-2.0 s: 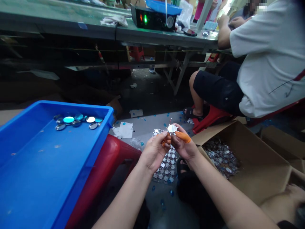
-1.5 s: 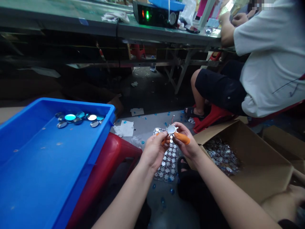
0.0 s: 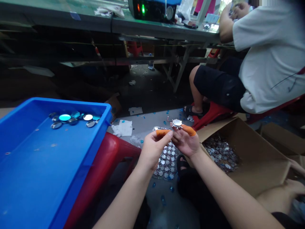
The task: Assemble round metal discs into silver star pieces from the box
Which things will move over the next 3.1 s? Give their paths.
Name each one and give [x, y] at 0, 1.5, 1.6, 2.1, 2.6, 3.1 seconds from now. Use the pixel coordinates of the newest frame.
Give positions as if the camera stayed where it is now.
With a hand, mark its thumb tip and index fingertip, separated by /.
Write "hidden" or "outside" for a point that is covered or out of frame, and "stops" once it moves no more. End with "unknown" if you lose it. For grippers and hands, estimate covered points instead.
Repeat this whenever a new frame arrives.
silver star piece with round disc: [177, 123] [171, 128] [172, 128] [170, 127] [173, 125] [169, 127]
left hand: [173, 133]/[171, 132] [167, 137]/[171, 134] [167, 137]/[171, 134] [166, 135]/[169, 132] [166, 130]/[164, 127] [169, 132]/[165, 130]
right hand: [181, 127]/[177, 124] [176, 131]/[171, 128] [176, 130]/[172, 129] [175, 130]/[171, 125] [177, 129]/[174, 124] [174, 131]/[171, 124]

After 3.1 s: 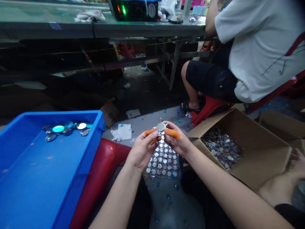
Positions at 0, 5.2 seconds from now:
right hand: [165, 131]/[163, 123] [74, 132]/[82, 126]

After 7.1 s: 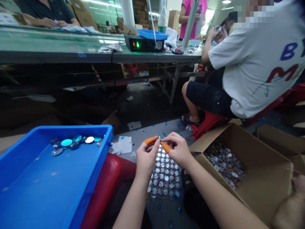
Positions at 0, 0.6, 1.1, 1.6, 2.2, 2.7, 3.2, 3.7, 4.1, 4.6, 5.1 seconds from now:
left hand: [160, 140]/[156, 137] [160, 143]/[159, 145] [160, 143]/[159, 144] [162, 143]/[160, 144] [163, 144]/[162, 143] [164, 144]/[163, 143] [163, 145]/[162, 146] [160, 144]/[159, 145] [162, 146]/[161, 146] [163, 144]/[163, 141] [162, 143]/[162, 143]

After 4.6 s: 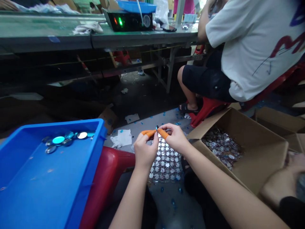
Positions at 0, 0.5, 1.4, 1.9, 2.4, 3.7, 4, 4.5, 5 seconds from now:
round metal disc: [157, 128] [157, 131] [158, 130] [158, 129] [159, 134] [161, 134] [162, 136] [159, 137] [160, 138]
blue protective film: hidden hidden hidden hidden hidden [161, 133] [162, 134] [158, 138] [158, 139]
left hand: [157, 134]/[157, 131] [157, 133]/[157, 133] [157, 134]/[156, 134] [156, 133]/[156, 132] [156, 135]/[155, 133] [159, 136]/[157, 134] [159, 137]/[159, 133] [157, 132]/[156, 136] [159, 136]/[157, 138]
right hand: [158, 132]/[158, 130] [160, 134]/[157, 133] [159, 134]/[159, 133] [160, 134]/[160, 132] [159, 136]/[161, 135] [163, 133]/[164, 136] [163, 136]/[166, 139] [165, 143]/[161, 142] [165, 144]/[162, 144]

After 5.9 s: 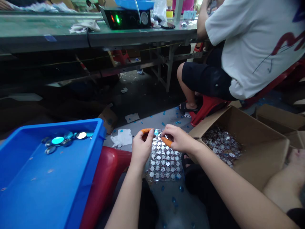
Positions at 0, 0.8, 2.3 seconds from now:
round metal disc: [163, 135] [160, 135] [168, 120]
blue protective film: [156, 134] [153, 133] [162, 136]
left hand: [154, 130]/[153, 130] [151, 130]/[149, 132] [159, 136]/[162, 136]
right hand: [165, 140]/[162, 140] [164, 139]/[163, 139] [172, 122]/[174, 125]

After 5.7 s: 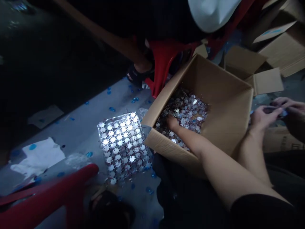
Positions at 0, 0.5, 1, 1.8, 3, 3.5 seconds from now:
right hand: [164, 123]/[165, 121] [166, 122]/[167, 118] [180, 109]/[181, 100] unknown

